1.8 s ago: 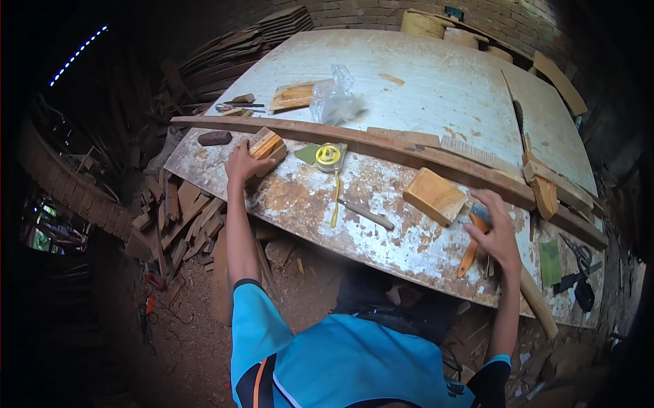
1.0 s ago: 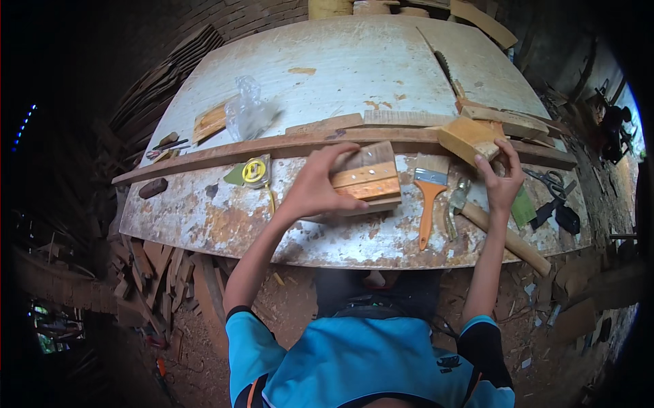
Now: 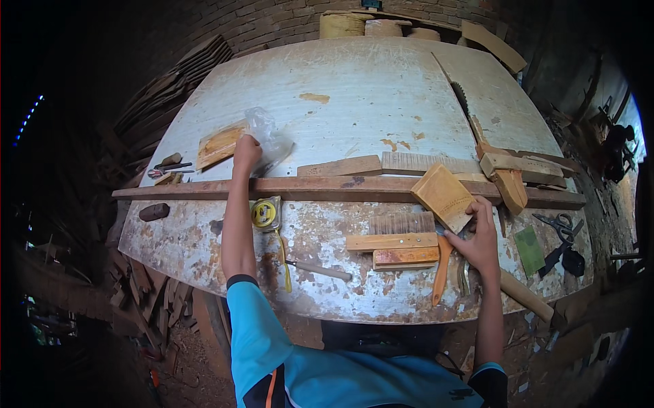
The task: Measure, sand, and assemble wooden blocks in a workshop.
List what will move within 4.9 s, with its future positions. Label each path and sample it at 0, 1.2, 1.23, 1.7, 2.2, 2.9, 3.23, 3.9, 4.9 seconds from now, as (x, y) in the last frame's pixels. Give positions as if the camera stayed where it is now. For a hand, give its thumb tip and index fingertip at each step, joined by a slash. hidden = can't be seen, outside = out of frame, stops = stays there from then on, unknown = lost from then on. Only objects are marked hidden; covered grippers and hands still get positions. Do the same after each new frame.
solid yellowish wooden block: (445, 197) (446, 188) stops
claw hammer with wooden handle: (507, 283) (507, 283) (507, 283) (507, 283) (509, 285) (512, 286) (509, 291) (472, 312) (460, 292)
left hand: (256, 149)/(256, 147) (257, 153)/(255, 153) (257, 153)/(255, 153) (250, 148)/(249, 147) (335, 212)/(342, 193) (408, 235)/(410, 230) (404, 233)/(409, 222) (404, 235)/(407, 229) (390, 254)/(393, 202)
right hand: (450, 234)/(469, 211) (461, 217)/(479, 207) (463, 215)/(480, 207) (475, 212)/(481, 210) (488, 265)/(495, 258) (476, 273)/(490, 258) (483, 267)/(494, 254) (446, 276)/(454, 252) (430, 236)/(436, 225)

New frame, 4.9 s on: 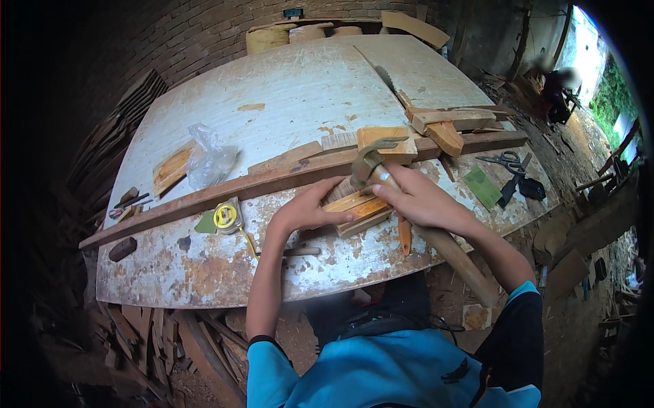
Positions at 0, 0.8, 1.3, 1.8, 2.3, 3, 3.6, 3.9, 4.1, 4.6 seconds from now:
claw hammer with wooden handle: (421, 221) (424, 189) (448, 222) (471, 213) (452, 193) (430, 213) (438, 220) (446, 221) (450, 225) (450, 228)
left hand: (350, 221)/(340, 176) (352, 220)/(343, 180) (356, 214)/(357, 192) (356, 205)/(351, 195) (351, 222)/(335, 171) (350, 221)/(341, 183) (348, 220)/(340, 184) (339, 215)/(341, 191) (350, 207)/(354, 197) (350, 202)/(351, 199)
right hand: (378, 183)/(383, 177) (387, 162)/(387, 155) (411, 175)/(412, 178) (469, 197)/(460, 184) (436, 216)/(438, 195) (418, 246)/(417, 209) (425, 239)/(429, 217) (437, 237)/(441, 216) (442, 243)/(445, 223) (438, 238)/(442, 225)

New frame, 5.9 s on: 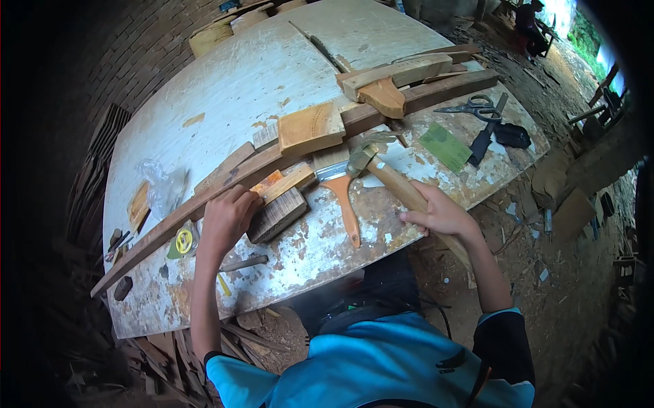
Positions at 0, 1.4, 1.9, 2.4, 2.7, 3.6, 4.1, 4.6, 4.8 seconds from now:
layered wooden block assembly with nailed strip: (278, 203) (324, 193) (323, 195) (322, 193) (320, 198) (317, 193) (323, 192) (328, 188) (324, 193)
claw hammer with wooden handle: (414, 201) (417, 200) (423, 196) (420, 196) (419, 199) (378, 218) (379, 223) (411, 194) (379, 220)
left hand: (256, 205)/(253, 200) (307, 227)/(298, 198) (309, 225)/(303, 191) (309, 227)/(300, 188) (307, 244)/(300, 191) (314, 234)/(294, 174) (323, 233)/(295, 175) stops
right hand: (400, 218)/(397, 191) (400, 210)/(408, 199) (405, 205)/(413, 191) (406, 204)/(413, 188) (407, 207)/(413, 189) (357, 239)/(364, 216) (365, 238)/(372, 209) (378, 223)/(390, 196) (364, 241)/(372, 222)

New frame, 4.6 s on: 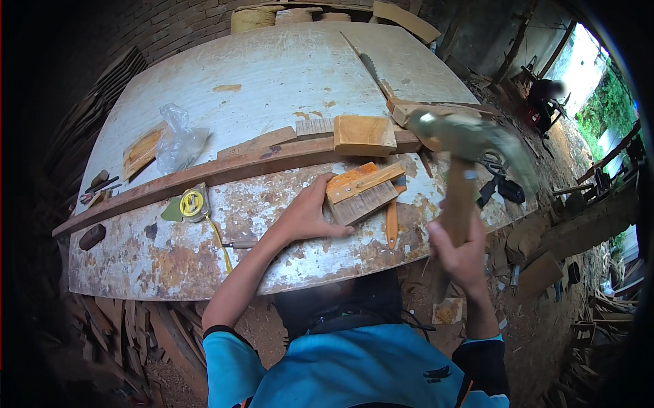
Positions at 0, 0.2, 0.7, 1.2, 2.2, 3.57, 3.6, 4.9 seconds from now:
layered wooden block assembly with nailed strip: (363, 193) (357, 196) (357, 199) (358, 195) (350, 226) (344, 229) stops
claw hammer with wooden handle: (457, 209) (412, 229) (412, 230) (416, 230) (451, 246) (415, 237) stops
left hand: (349, 232)/(331, 175) (348, 234)/(331, 177) (349, 233)/(331, 175) (350, 232)/(334, 173) (338, 234)/(335, 177) (324, 242)/(332, 189) stops
right hand: (428, 227)/(437, 208) (397, 244)/(404, 230) (400, 247)/(405, 231) (397, 246)/(408, 225) (465, 209)/(441, 201) (372, 222)/(382, 218) (370, 225)/(380, 221) (364, 231)/(361, 211)

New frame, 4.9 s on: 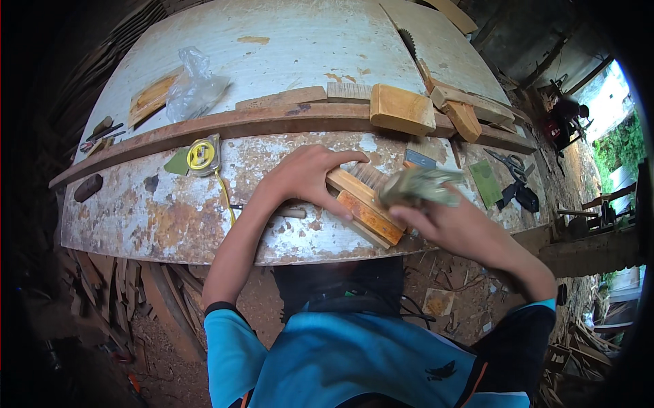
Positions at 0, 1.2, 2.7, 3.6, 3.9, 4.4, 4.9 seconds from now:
claw hammer with wooden handle: (449, 225) (448, 229) (462, 233) (458, 230) (463, 231) (459, 244) (457, 248)
left hand: (344, 218)/(360, 164) (344, 216)/(357, 159) (349, 223)/(364, 165) (350, 224)/(364, 165) (351, 225)/(367, 165) (351, 227)/(367, 165) (355, 221)/(373, 161)
right hand: (397, 214)/(394, 191) (390, 212)/(392, 195) (415, 206)/(417, 190) (413, 205)/(420, 185) (419, 205)/(434, 203) (425, 209)/(436, 202) (425, 211)/(437, 203)

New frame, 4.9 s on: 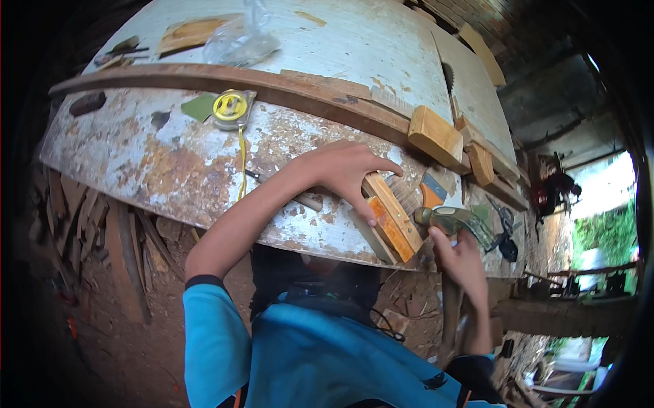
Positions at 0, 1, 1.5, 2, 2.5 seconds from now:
layered wooden block assembly with nailed strip: (390, 217) (388, 227) (389, 224) (384, 223) (364, 191)
claw hammer with wooden handle: (451, 273) (470, 268) (462, 254) (457, 247) (460, 248)
left hand: (367, 225)/(397, 173) (359, 232)/(385, 181) (376, 257)/(407, 228) (377, 256)/(400, 228) (359, 211)/(367, 176)
right hand: (433, 233)/(441, 229) (447, 236)/(454, 223) (439, 223)/(451, 210) (436, 218)/(449, 210) (443, 217)/(455, 209)

